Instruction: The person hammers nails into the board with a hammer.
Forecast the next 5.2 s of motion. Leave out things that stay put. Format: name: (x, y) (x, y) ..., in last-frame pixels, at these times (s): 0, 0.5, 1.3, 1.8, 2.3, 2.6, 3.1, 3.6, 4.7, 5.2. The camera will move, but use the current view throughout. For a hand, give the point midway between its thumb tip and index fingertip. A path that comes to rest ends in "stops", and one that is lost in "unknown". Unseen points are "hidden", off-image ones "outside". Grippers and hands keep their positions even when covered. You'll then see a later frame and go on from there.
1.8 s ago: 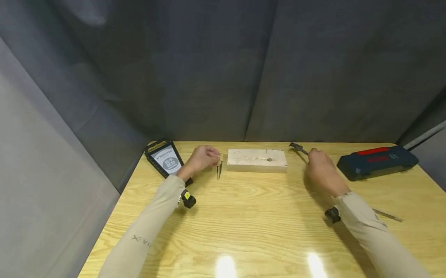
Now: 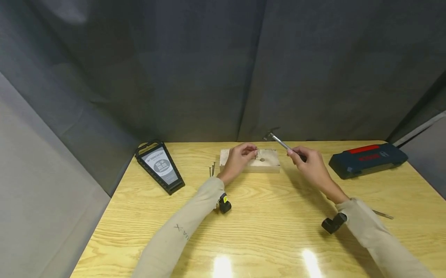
claw hammer with black grip: (282, 144) (279, 148) (279, 143) (276, 149) (276, 149) (281, 141) (275, 148) (274, 147) (281, 138) (281, 141)

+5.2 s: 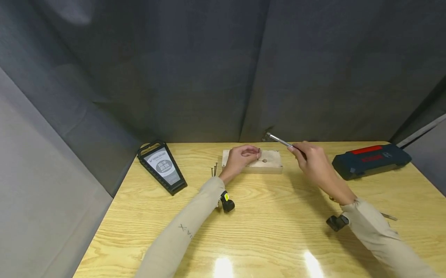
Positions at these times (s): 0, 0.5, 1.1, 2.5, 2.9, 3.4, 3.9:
claw hammer with black grip: (283, 142) (278, 149) hidden hidden (279, 146) (279, 148) (277, 149)

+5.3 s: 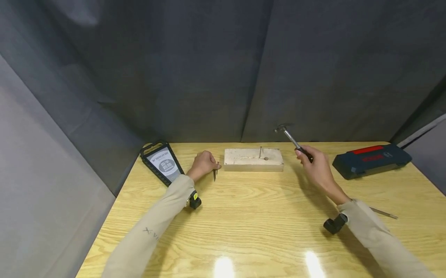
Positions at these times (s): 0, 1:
steel nail: (217, 168) (244, 151)
left hand: (224, 165) (250, 145)

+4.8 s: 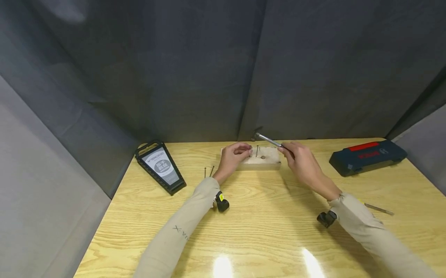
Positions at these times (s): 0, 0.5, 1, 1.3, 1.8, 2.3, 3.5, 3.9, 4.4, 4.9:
claw hammer with black grip: (272, 142) (270, 142) (269, 146) (272, 140) (269, 144) (270, 144) (268, 142) (269, 146) (277, 124) (275, 135)
right hand: (283, 151) (283, 148) (283, 150) (284, 148) (283, 149) (283, 150) (280, 151) (282, 153) (286, 137) (287, 144)

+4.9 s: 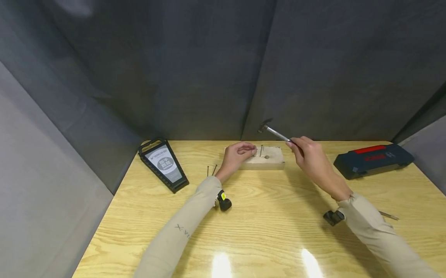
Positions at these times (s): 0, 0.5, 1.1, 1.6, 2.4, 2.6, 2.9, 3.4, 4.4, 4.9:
claw hammer with black grip: (280, 136) (277, 139) (277, 139) (274, 145) (277, 142) (275, 143) (274, 145) (272, 146) (286, 119) (288, 130)
right hand: (292, 145) (289, 147) (291, 149) (287, 152) (288, 148) (287, 149) (286, 147) (287, 149) (295, 129) (296, 138)

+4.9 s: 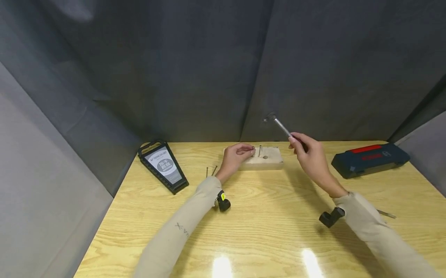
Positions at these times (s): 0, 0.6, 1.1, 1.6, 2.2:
claw hammer with black grip: (285, 130) (295, 140) (285, 140) stops
steel nail: (215, 171) (215, 171) (213, 173) (226, 163) (242, 150)
left hand: (260, 149) (233, 145) (222, 164) (221, 164) (247, 145)
right hand: (293, 138) (291, 147) (290, 150) stops

